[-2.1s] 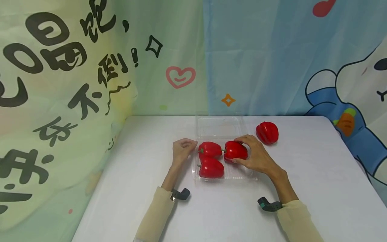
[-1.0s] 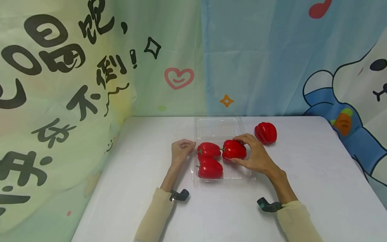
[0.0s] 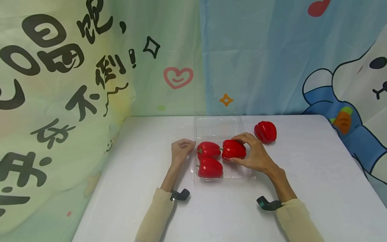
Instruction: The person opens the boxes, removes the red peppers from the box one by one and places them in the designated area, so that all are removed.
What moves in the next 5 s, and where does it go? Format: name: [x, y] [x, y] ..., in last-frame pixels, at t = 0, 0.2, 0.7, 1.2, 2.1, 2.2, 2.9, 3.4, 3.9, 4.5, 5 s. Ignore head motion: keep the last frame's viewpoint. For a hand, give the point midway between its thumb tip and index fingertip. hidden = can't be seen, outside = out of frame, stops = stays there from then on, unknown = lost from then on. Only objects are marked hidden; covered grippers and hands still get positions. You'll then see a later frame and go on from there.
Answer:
red bell pepper: [234, 150] [233, 150] [235, 149] [236, 148] [239, 148] [240, 148] [243, 146] [250, 145] [262, 143] [274, 144] [286, 145]
right hand: [235, 149] [235, 149] [237, 149] [238, 147] [240, 147] [241, 147] [245, 145] [253, 143] [265, 140] [278, 141] [291, 141]

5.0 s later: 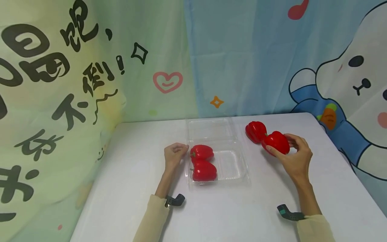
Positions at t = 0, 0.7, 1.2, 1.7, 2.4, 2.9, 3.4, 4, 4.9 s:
red bell pepper: [276, 143] [284, 141] [282, 136] [281, 133] [279, 132] stops
right hand: [280, 139] [288, 135] [287, 131] [286, 127] [285, 126] [285, 125] [287, 125] [290, 126] [265, 126]

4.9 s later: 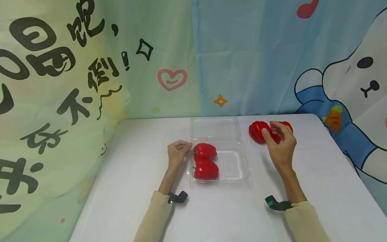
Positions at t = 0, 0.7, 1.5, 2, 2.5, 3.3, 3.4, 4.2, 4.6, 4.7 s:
red bell pepper: [206, 170] [206, 170] [206, 170] [207, 170] [207, 170] [208, 170] [208, 170] [210, 166] [213, 164] [214, 163]
right hand: [270, 127] [233, 145] [215, 161] [212, 165] [212, 167] [213, 167] [213, 167] [215, 163] [218, 162] [219, 162]

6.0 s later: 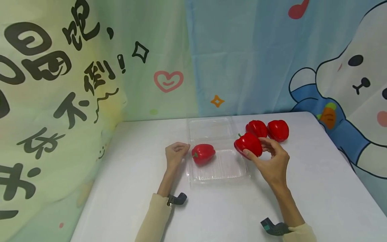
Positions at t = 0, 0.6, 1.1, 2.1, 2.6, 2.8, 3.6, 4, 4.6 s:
red bell pepper: [249, 145] [262, 147] [265, 152] stops
right hand: [257, 144] [269, 145] [272, 149] [275, 151] [274, 150] [274, 150] [277, 146] [256, 142] [217, 146]

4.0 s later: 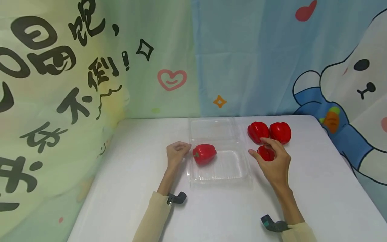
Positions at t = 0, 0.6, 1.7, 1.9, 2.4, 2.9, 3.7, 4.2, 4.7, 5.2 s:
red bell pepper: [204, 154] [204, 154] [205, 154] [204, 154] [205, 156] [207, 155] [214, 154] [224, 150] [236, 146] [247, 143]
right hand: [259, 144] [219, 146] [210, 152] [210, 151] [209, 154] [210, 155] [216, 153] [226, 148] [239, 144] [253, 141]

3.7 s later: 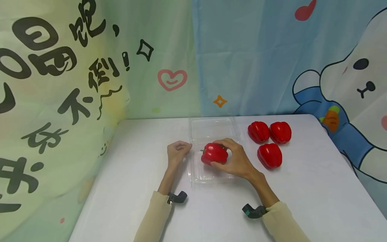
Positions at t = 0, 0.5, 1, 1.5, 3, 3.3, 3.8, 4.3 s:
red bell pepper: [215, 154] [224, 149] [237, 146] [248, 143] [295, 146] [297, 149] [295, 153] hidden
right hand: [217, 153] [227, 147] [240, 144] [253, 140] [300, 141] [302, 143] [301, 148] unknown

